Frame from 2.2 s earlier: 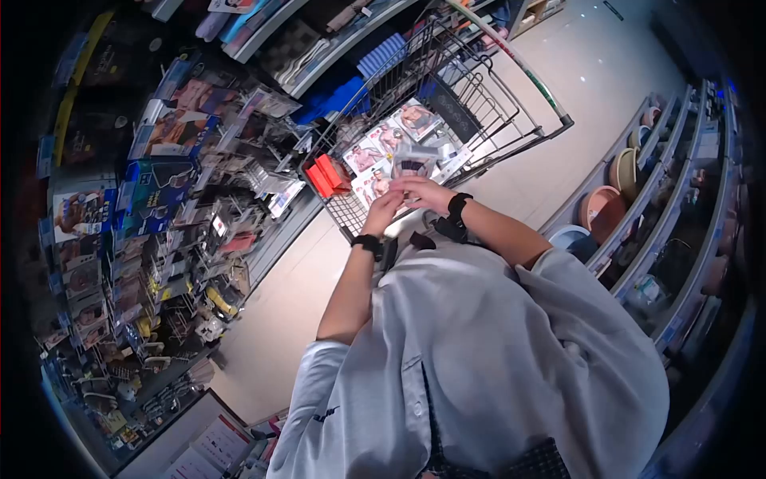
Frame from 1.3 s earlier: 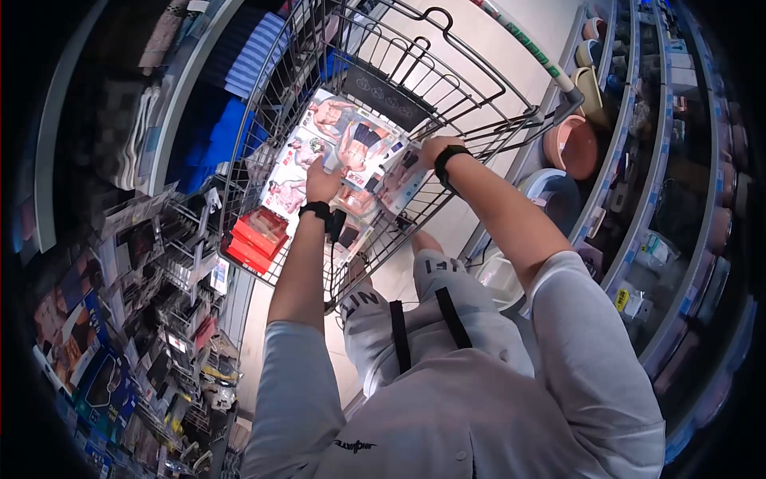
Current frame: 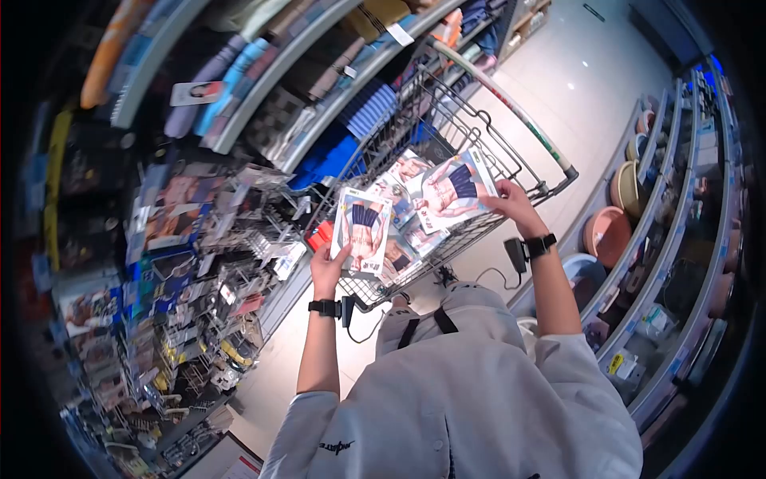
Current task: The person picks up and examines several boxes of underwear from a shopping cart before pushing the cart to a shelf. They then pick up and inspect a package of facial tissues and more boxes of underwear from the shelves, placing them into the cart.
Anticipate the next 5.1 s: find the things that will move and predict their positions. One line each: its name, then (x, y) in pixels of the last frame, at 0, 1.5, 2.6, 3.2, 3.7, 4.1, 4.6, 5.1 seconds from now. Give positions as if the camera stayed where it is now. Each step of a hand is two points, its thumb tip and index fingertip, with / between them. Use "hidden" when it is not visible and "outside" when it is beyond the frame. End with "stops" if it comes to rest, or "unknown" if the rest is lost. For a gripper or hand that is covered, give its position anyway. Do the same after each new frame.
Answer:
white box of navy striped underwear: (361, 232) (259, 365) (262, 383) (278, 345) (235, 346) (215, 384) (216, 382) (215, 375)
white box of navy striped underwear: (454, 190) (235, 378) (286, 343) (293, 336) (288, 335) (253, 369) (233, 393) (240, 364)
left hand: (348, 248)/(343, 243) (247, 377)/(247, 354) (255, 413)/(240, 394) (250, 362)/(258, 351) (231, 369)/(228, 356) (213, 401)/(211, 380) (210, 404)/(213, 389) (213, 390)/(215, 380)
right hand: (483, 199)/(486, 194) (261, 393)/(254, 367) (301, 350)/(293, 332) (311, 340)/(309, 338) (318, 354)/(305, 357) (280, 377)/(265, 386) (262, 409)/(249, 400) (267, 381)/(256, 374)

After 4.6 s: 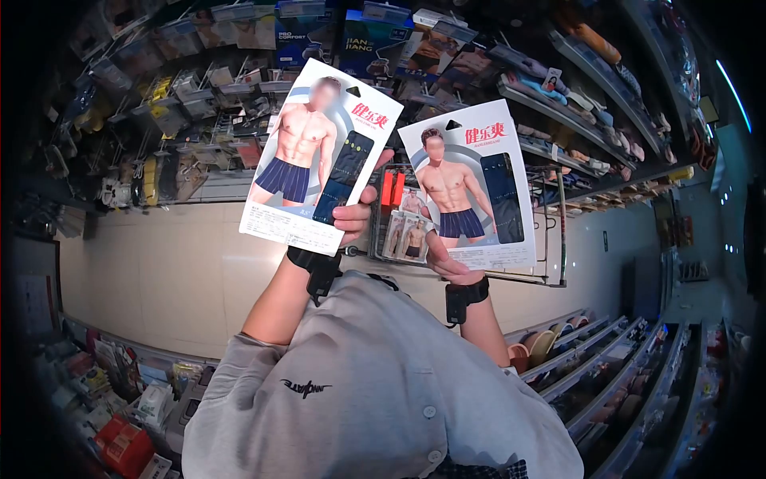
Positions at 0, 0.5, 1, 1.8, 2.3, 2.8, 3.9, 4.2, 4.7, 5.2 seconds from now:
white box of navy striped underwear: (321, 157) (322, 151) (326, 144) (339, 148) (386, 161) hidden hidden hidden hidden hidden
white box of navy striped underwear: (469, 188) (481, 182) (481, 184) (487, 190) (506, 181) (402, 200) (463, 241) (454, 259) (451, 258) (459, 253)
left hand: (336, 160)/(389, 157) (324, 156)/(374, 155) (334, 148)/(375, 139) (347, 158)/(384, 151) (362, 149)/(375, 151) (389, 173)/(397, 180) (483, 239)/(474, 236) (474, 246)/(464, 250) (466, 247)/(455, 252) (519, 226)/(515, 237)
right hand: (474, 225)/(422, 209) (481, 212)/(439, 199) (484, 215)/(450, 203) (482, 214)/(448, 196) (496, 204)/(476, 191) (436, 213)/(436, 207) (497, 238)/(496, 234) (481, 247)/(480, 251) (481, 254)/(478, 260) (530, 212)/(526, 207)

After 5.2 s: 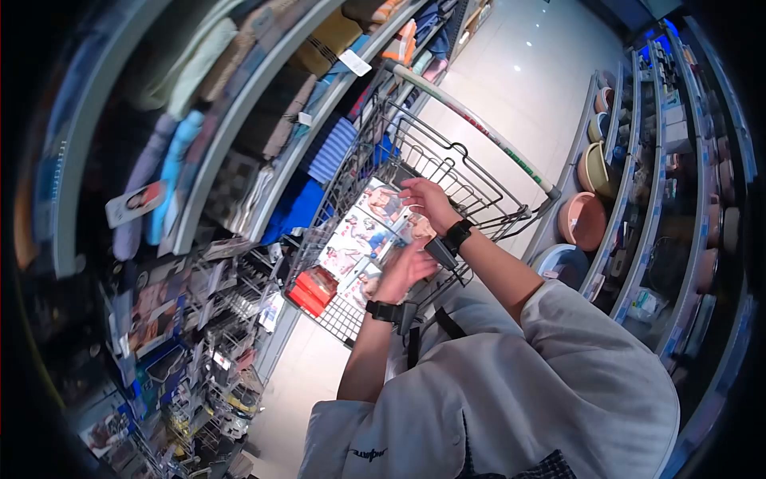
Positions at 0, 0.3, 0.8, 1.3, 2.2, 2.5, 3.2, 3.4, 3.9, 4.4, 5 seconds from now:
metal shopping cart: (395, 216) (395, 216) (395, 216) (390, 224) (422, 221) (439, 218) (466, 209) (477, 191) (503, 146) (512, 111) (523, 81)
left hand: (415, 241)/(430, 241) (394, 341)/(412, 333) (325, 359)/(326, 346) (362, 331)/(363, 330) (389, 334)/(385, 331) (394, 325)/(394, 330) (396, 295)/(397, 300) (405, 280)/(404, 288) (466, 239)/(447, 248) (478, 201)/(464, 209) (501, 158)/(488, 167)
right hand: (415, 186)/(403, 185) (340, 282)/(334, 281) (372, 316)/(365, 314) (516, 195)/(513, 180) (567, 189)/(562, 189) (582, 202)/(577, 201) (595, 222)/(598, 211) (601, 209)/(603, 199) (612, 142)/(613, 132) (613, 112)/(614, 107) (613, 76)/(613, 75)

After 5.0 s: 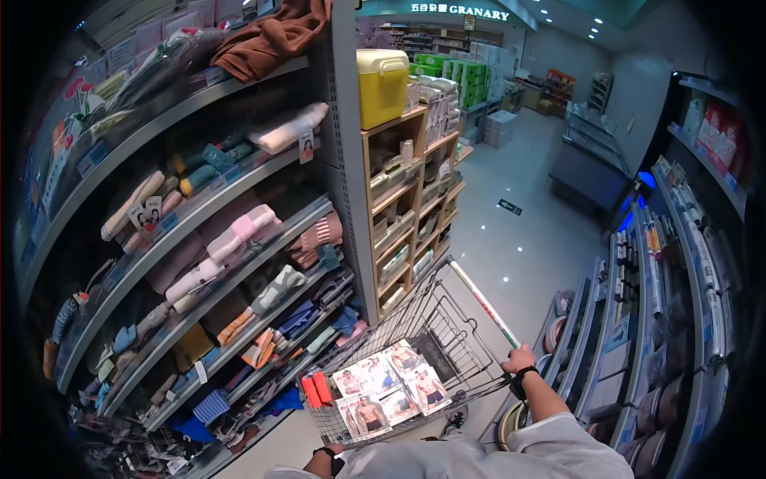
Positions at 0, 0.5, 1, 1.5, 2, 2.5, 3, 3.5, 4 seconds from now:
metal shopping cart: (401, 371) (431, 334) (441, 307) (441, 291) (453, 268) stops
gold and white facial tissue pack: (407, 151) (407, 151) (407, 151) (407, 151) (407, 151) (420, 142) (464, 250) (447, 329) (444, 361)
left hand: (349, 446)/(343, 447) (412, 408)/(405, 412) (417, 382)/(405, 378) (448, 358)/(438, 365) (420, 150)/(407, 142) (424, 143)/(407, 137) (461, 241)/(447, 246) (427, 334)/(421, 325) (435, 373)/(414, 362)
right hand: (504, 365)/(511, 359) (520, 307)/(519, 302) (526, 277)/(524, 272) (525, 258)/(522, 254) (492, 194)/(489, 192) (485, 206)/(481, 206) (477, 245)/(457, 240) (465, 319)/(440, 307) (455, 348)/(432, 344)

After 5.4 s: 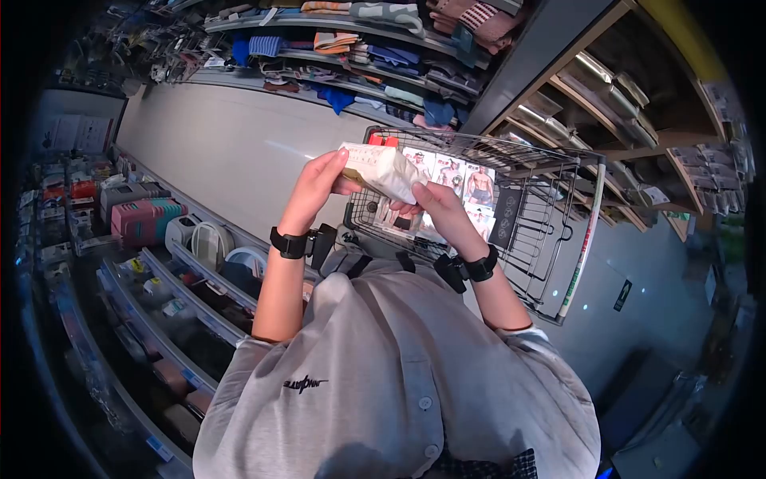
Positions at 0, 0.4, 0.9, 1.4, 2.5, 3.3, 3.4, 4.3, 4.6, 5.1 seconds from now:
metal shopping cart: (479, 210) (479, 210) (479, 210) (479, 210) (419, 182) (350, 166) (342, 158) (257, 122) (246, 107) (192, 97)
gold and white facial tissue pack: (381, 172) (287, 169) (218, 170) (233, 167) (252, 136) (140, 158) (129, 159) (89, 125) (82, 131) (89, 114)
left hand: (342, 150)/(358, 159) (252, 153)/(268, 170) (197, 161)/(209, 156) (211, 152)/(225, 151) (234, 117)/(246, 117) (127, 154)/(135, 153) (116, 157)/(123, 155) (83, 128)/(87, 119) (77, 133)/(82, 121) (87, 110)/(92, 102)
right hand: (414, 186)/(397, 193) (315, 168)/(305, 193) (237, 187)/(240, 195) (238, 180)/(245, 158) (505, 212)/(527, 199) (387, 155)/(405, 169) (363, 142)/(381, 156) (230, 83)/(246, 89) (206, 79)/(215, 79) (106, 98)/(107, 99)

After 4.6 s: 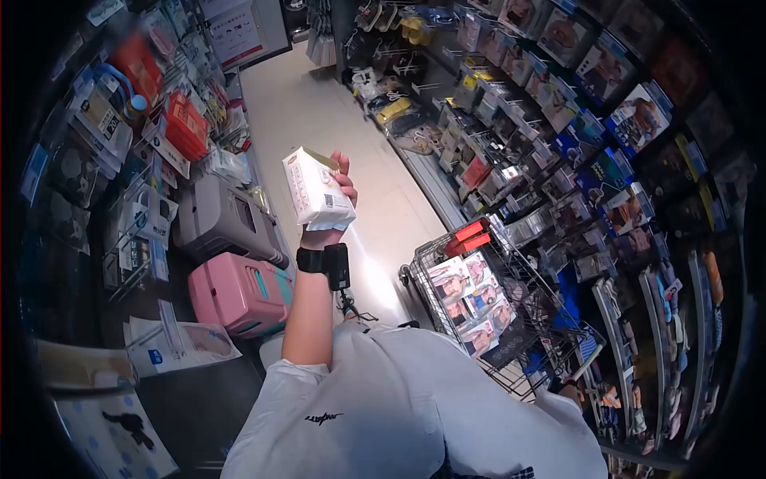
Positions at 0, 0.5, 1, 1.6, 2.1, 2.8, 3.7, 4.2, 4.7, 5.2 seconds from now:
metal shopping cart: (497, 311) (468, 255) (468, 255) (468, 255) (468, 255) (424, 197) (433, 169) stops
gold and white facial tissue pack: (317, 189) (322, 94) (358, 57) (368, 74) (382, 106) (383, 138) stops
left hand: (297, 176)/(336, 153) (322, 80)/(347, 79) (359, 48)/(369, 54) (365, 69)/(379, 68) (379, 108)/(393, 100) (368, 124)/(366, 127) (400, 74)/(404, 82) outside outside outside
right hand: (569, 373)/(572, 382) (418, 156)/(412, 156) (367, 57)/(362, 62) (368, 76)/(380, 75) (384, 105)/(386, 116) (377, 145)/(376, 150) (431, 110)/(439, 113) outside outside outside

